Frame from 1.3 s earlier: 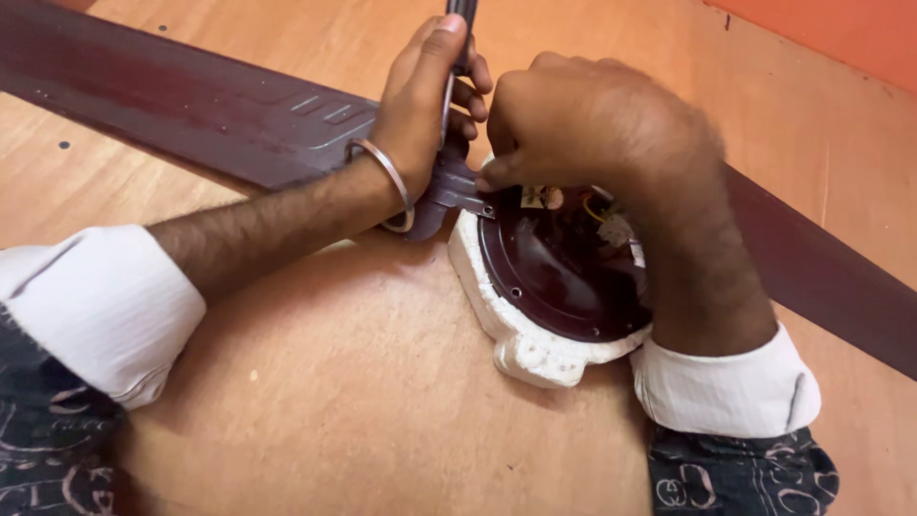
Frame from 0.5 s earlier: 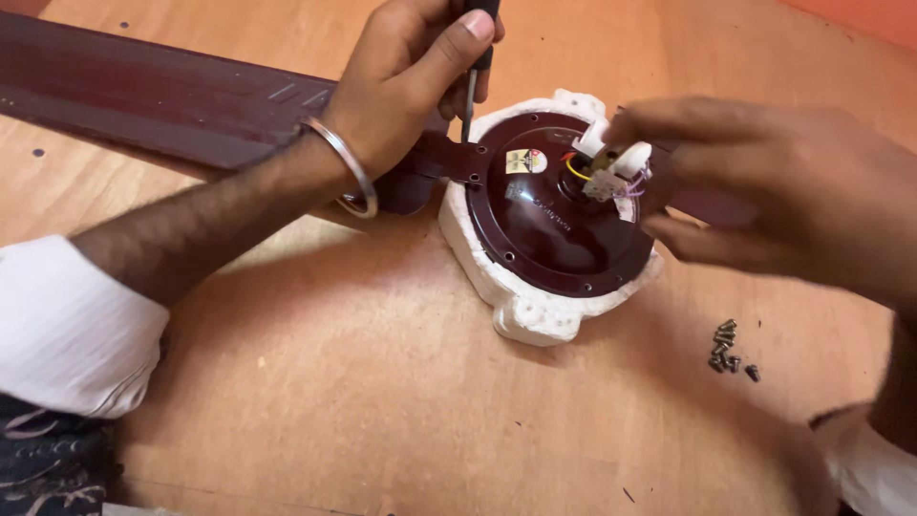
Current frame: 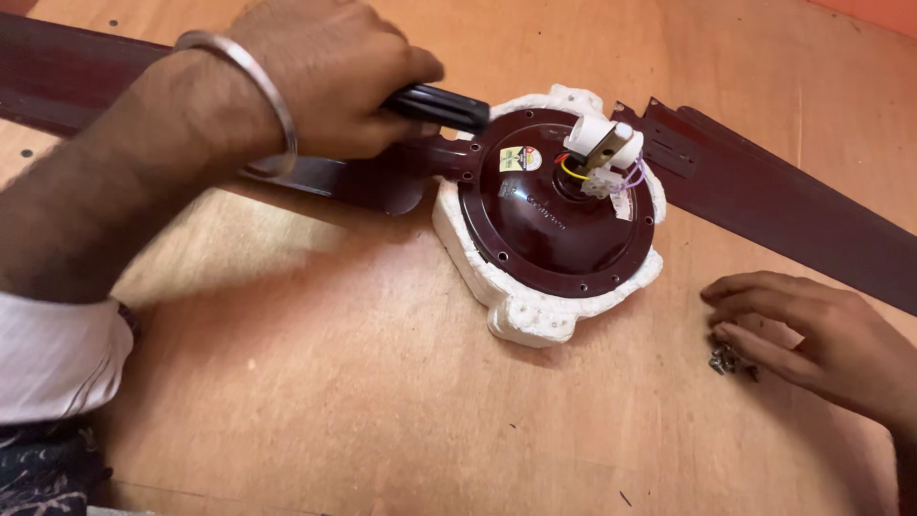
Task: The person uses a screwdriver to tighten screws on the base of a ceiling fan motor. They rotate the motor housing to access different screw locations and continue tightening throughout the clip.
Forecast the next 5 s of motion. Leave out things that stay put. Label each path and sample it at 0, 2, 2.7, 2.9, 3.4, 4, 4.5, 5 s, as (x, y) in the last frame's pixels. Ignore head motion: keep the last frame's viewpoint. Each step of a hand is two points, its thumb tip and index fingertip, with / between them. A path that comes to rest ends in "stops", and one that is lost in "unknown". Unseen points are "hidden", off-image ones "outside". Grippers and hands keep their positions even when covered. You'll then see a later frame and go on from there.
black-handled screwdriver: (408, 100) hidden (423, 145) (431, 162) (393, 106) (640, 214) (620, 215) (636, 246)
maroon fan motor in white foam base: (552, 205) (552, 205) (548, 200) (548, 209) (498, 222) (497, 202) (497, 202) (485, 225)
maroon fan blade: (122, 93) (771, 165) (708, 138) stops
right hand: (724, 332)/(714, 308) (811, 262)/(835, 170) (719, 268)/(735, 185) (613, 300)/(644, 179) (607, 336)/(616, 260) (655, 208)/(649, 158) (635, 211)/(626, 180) (669, 258)/(652, 212)

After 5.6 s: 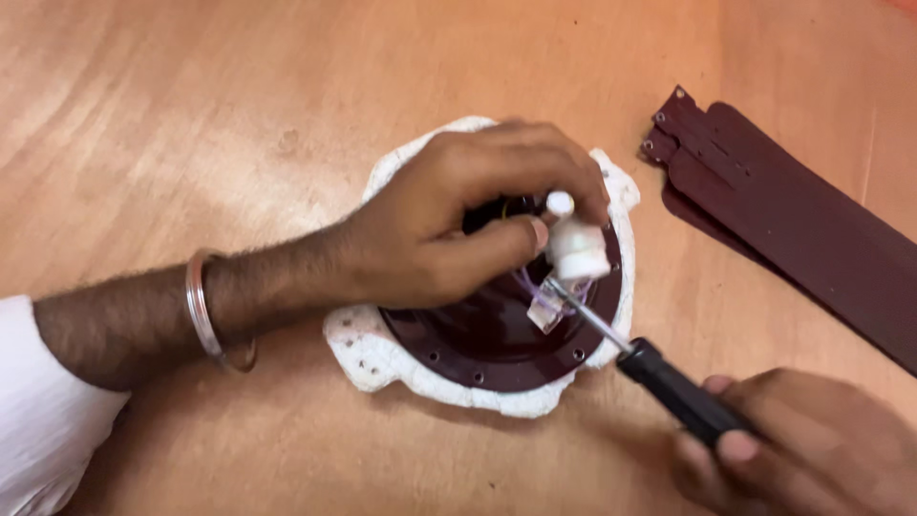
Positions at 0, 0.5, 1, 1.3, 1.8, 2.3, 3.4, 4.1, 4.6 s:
black-handled screwdriver: (656, 373) (611, 367) (590, 375) (601, 351) (603, 349) (602, 349) (777, 340) (756, 352) (769, 343)
left hand: (523, 237)/(589, 216) (537, 248)/(586, 219) (535, 249)/(587, 226) (546, 230)/(580, 224) (545, 226)/(576, 225) (549, 228)/(577, 225) (554, 187)/(565, 174) (548, 201)/(559, 182) (561, 223)/(576, 167)
right hand: (676, 425)/(731, 413) (585, 389)/(644, 372) (592, 416)/(635, 395) (618, 411)/(638, 381) (611, 412)/(625, 374) (615, 418)/(627, 375) (755, 383)/(757, 358) (750, 388)/(742, 375) (756, 381)/(739, 361)

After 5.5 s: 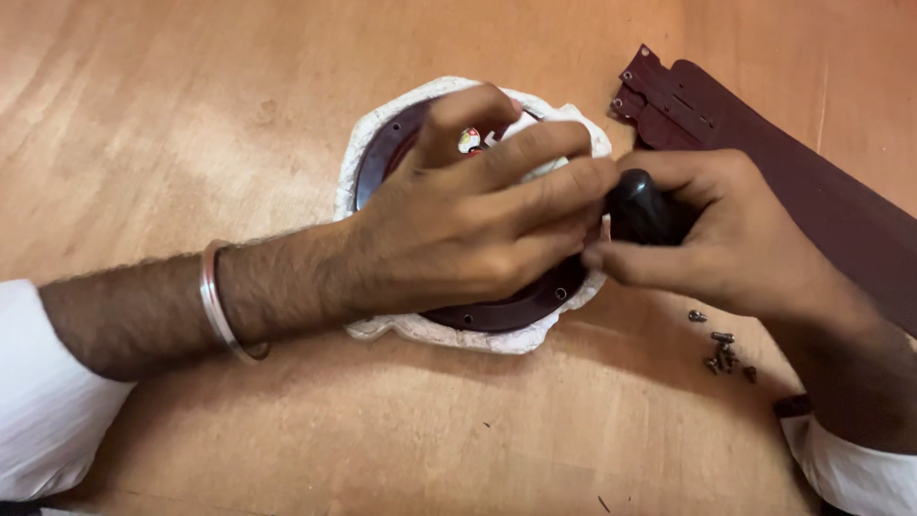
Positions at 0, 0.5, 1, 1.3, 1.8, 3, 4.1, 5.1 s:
black-handled screwdriver: (638, 212) (612, 281) (572, 308) (689, 258) (681, 221) (661, 222) (647, 263) (633, 267)
maroon fan motor in white foam base: (476, 212) (463, 207) (461, 213) (462, 211) (460, 209) (438, 209) stops
left hand: (557, 231)/(553, 210) (545, 247)/(527, 232) (541, 238)/(520, 225) (525, 236)/(532, 225) (550, 264)/(526, 248) (586, 230)/(670, 151) (615, 303)/(604, 226) (622, 316)/(617, 233)
right hand: (596, 252)/(588, 218) (603, 310)/(581, 257) (574, 333)/(568, 278) (633, 297)/(624, 230) (714, 204)/(732, 145) (651, 271)/(692, 217) (732, 313)/(769, 246) (712, 335)/(715, 208)

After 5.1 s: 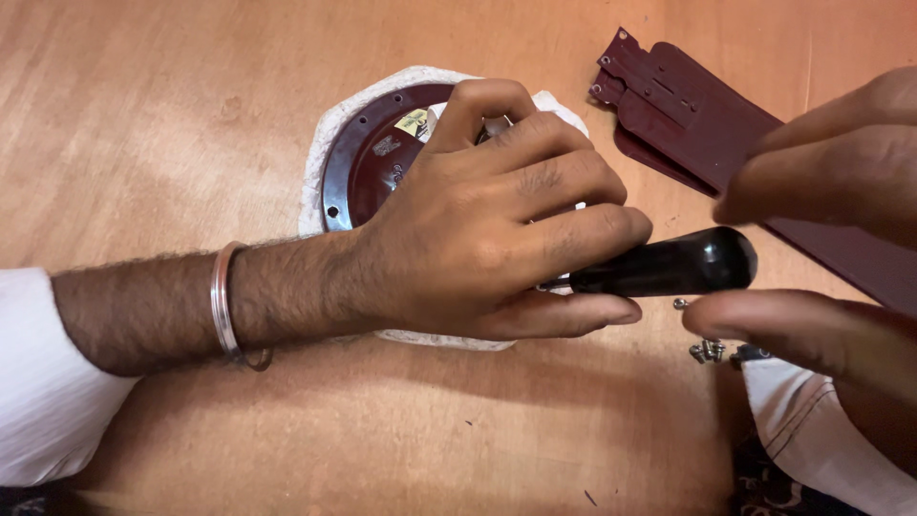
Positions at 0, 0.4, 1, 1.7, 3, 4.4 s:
black-handled screwdriver: (645, 268) (644, 265) (643, 263) (648, 268) (653, 272) (663, 270)
left hand: (631, 316)/(631, 233) (622, 306)/(640, 225) (622, 298)/(641, 223) (628, 310)/(648, 226) (620, 310)/(683, 214) (627, 314)/(681, 209)
right hand: (714, 335)/(724, 212) (694, 306)/(669, 227) (706, 313)/(695, 214) (675, 287)/(640, 210) (710, 307)/(691, 226) (720, 295)/(715, 213)

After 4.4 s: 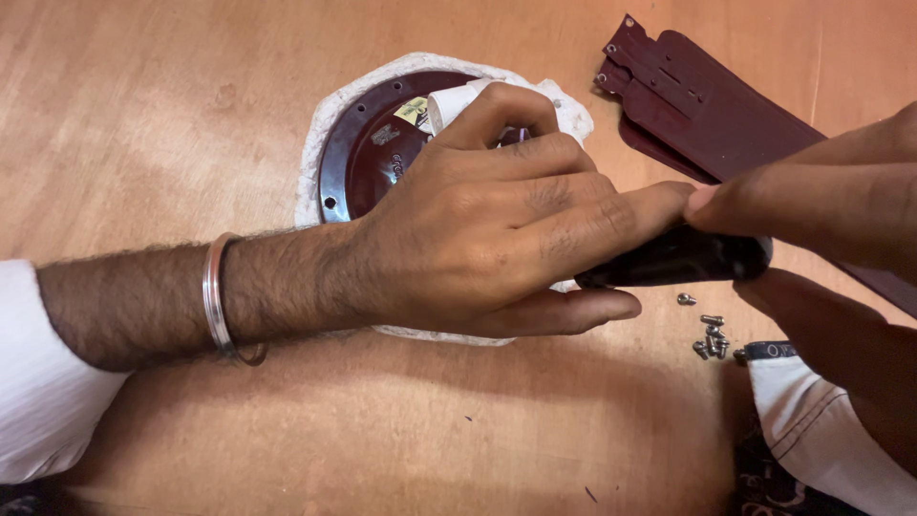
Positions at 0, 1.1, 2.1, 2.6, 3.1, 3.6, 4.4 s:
left hand: (622, 307)/(676, 198) (623, 305)/(673, 198) (626, 296)/(677, 212) (625, 302)/(673, 208) (626, 296)/(682, 214) (637, 307)/(688, 207) (627, 308)/(646, 230)
right hand: (719, 285)/(712, 201) (717, 274)/(713, 200) (742, 292)/(727, 225) (744, 295)/(751, 220) (725, 317)/(704, 219) (712, 288)/(721, 189) (695, 345)/(699, 219)

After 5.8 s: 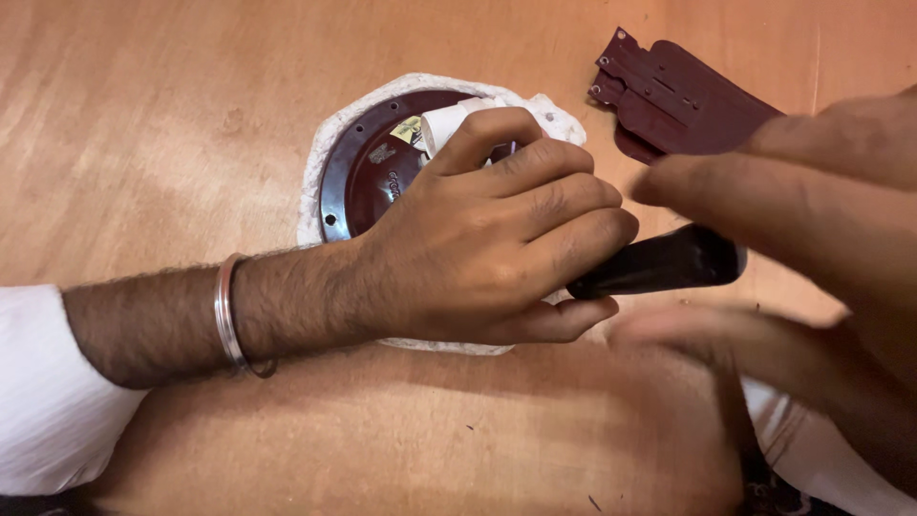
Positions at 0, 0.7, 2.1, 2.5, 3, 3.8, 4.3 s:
black-handled screwdriver: (645, 265) (640, 257) (627, 191) (635, 133) (522, 150) (557, 176) (549, 173)
small metal screw: hidden hidden (666, 273) (579, 336) (514, 322) (504, 312) (502, 317)
left hand: (599, 286)/(621, 216) (616, 305)/(623, 222) (604, 262)/(591, 193) (606, 191)/(603, 145) (538, 216)/(545, 132) (541, 259)/(560, 172) (539, 254)/(547, 182)
right hand: (677, 328)/(686, 209) (710, 295)/(716, 216) (672, 287)/(672, 274) (592, 347)/(587, 317) (538, 340)/(528, 309) (520, 337)/(515, 312) (518, 323)/(510, 302)

